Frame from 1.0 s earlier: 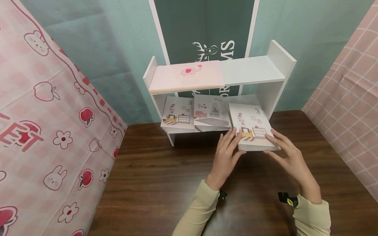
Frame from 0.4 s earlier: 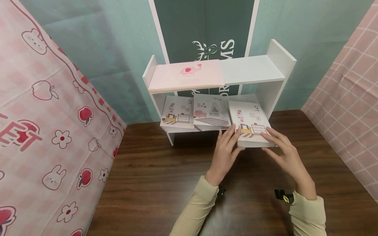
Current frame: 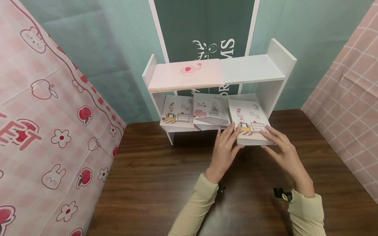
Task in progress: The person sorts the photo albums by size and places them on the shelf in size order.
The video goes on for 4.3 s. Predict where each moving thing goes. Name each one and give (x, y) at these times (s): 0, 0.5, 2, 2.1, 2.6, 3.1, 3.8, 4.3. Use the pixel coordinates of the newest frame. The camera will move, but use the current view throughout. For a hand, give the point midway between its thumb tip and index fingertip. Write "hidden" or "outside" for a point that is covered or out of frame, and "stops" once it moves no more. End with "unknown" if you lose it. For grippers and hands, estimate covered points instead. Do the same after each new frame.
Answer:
thick white illustrated photo album: (249, 121) (249, 120) (247, 114) (247, 114) (246, 113) (245, 111) (244, 108) (244, 107)
left hand: (248, 137) (247, 136) (244, 128) stops
right hand: (269, 142) (269, 141) (267, 134) (267, 133) (266, 131) (265, 128) (265, 125) (265, 123)

